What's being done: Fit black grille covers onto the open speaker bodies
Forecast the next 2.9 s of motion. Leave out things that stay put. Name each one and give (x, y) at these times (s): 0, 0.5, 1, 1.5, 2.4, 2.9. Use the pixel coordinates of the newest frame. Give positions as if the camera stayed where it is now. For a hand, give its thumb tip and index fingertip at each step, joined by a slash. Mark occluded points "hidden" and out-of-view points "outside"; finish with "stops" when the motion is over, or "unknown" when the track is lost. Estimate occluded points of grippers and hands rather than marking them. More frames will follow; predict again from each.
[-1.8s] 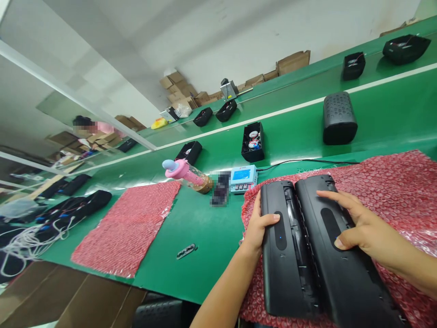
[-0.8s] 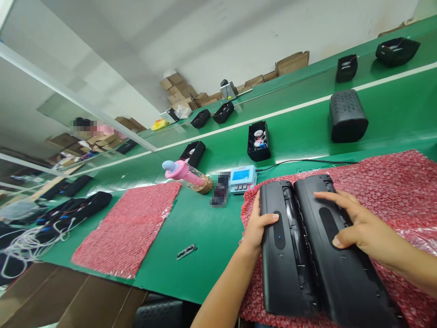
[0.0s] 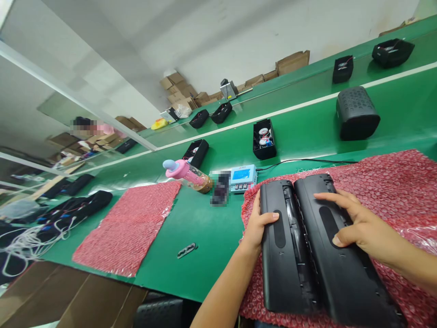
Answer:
right hand: (337, 236)/(315, 198) (338, 236)/(315, 199) (337, 236)/(315, 201) (336, 236)/(314, 202) (340, 238)/(316, 211) (331, 235)/(314, 208)

